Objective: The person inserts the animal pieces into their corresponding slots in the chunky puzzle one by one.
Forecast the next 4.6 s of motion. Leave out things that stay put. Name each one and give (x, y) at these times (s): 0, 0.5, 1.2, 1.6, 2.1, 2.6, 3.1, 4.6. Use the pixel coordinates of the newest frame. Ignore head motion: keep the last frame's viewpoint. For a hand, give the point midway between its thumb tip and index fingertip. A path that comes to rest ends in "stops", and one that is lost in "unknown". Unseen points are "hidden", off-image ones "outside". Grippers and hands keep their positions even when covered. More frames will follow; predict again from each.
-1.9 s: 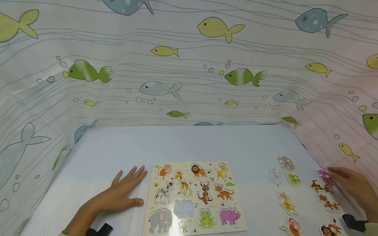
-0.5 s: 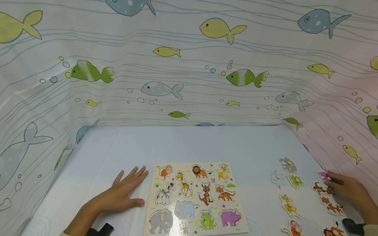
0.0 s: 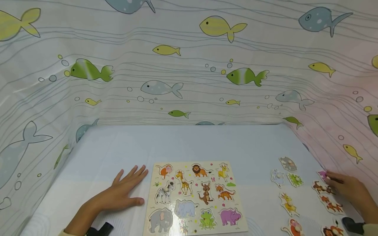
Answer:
purple hippo puzzle piece: (325, 176) (325, 177) (323, 171) (310, 163) (281, 165) (268, 169) (259, 175) (237, 199)
right hand: (326, 177) (327, 179) (326, 170) (309, 163) (281, 166) (267, 171) (257, 177) (234, 199)

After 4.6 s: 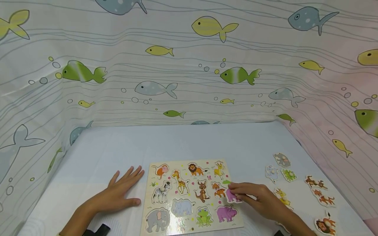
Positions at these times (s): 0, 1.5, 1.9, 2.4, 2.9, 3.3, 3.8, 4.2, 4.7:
purple hippo puzzle piece: (233, 196) (226, 209) (225, 212) stops
right hand: (230, 196) (223, 209) (222, 212) (221, 214) stops

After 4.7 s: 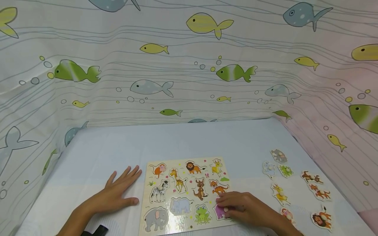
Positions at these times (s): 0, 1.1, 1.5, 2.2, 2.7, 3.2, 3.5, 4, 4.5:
right hand: (218, 213) (237, 184) (253, 169) (279, 152) (284, 148) (284, 148) (282, 150) (279, 151) (276, 152)

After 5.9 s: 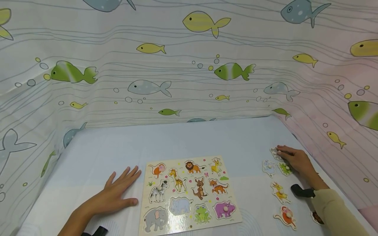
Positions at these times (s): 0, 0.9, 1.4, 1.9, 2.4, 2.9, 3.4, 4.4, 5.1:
gray elephant puzzle piece: (276, 154) (277, 152) (273, 151) (269, 150) (260, 153) (250, 155) (244, 157) (229, 160) (218, 166)
right hand: (275, 150) (276, 148) (270, 146) (266, 146) (256, 149) (247, 151) (239, 154) (223, 156) (212, 162)

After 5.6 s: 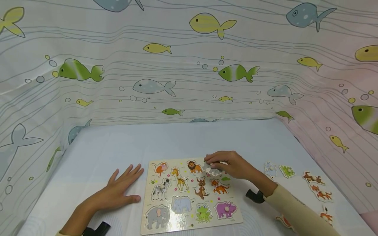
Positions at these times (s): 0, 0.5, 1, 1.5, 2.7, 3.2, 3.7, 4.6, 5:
gray elephant puzzle piece: (213, 170) (204, 175) (194, 181) (180, 187) (161, 206) (156, 214) (155, 217) (155, 220) (155, 220)
right hand: (206, 167) (198, 172) (187, 177) (173, 184) (153, 204) (147, 212) (147, 216) (147, 221) (147, 222)

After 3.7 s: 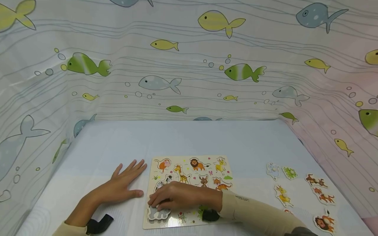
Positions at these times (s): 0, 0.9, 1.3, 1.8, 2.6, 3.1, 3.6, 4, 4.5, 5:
right hand: (150, 211) (150, 216) (150, 216) (150, 216) (148, 216) (164, 196) (191, 177) (215, 165) (244, 157) (271, 154)

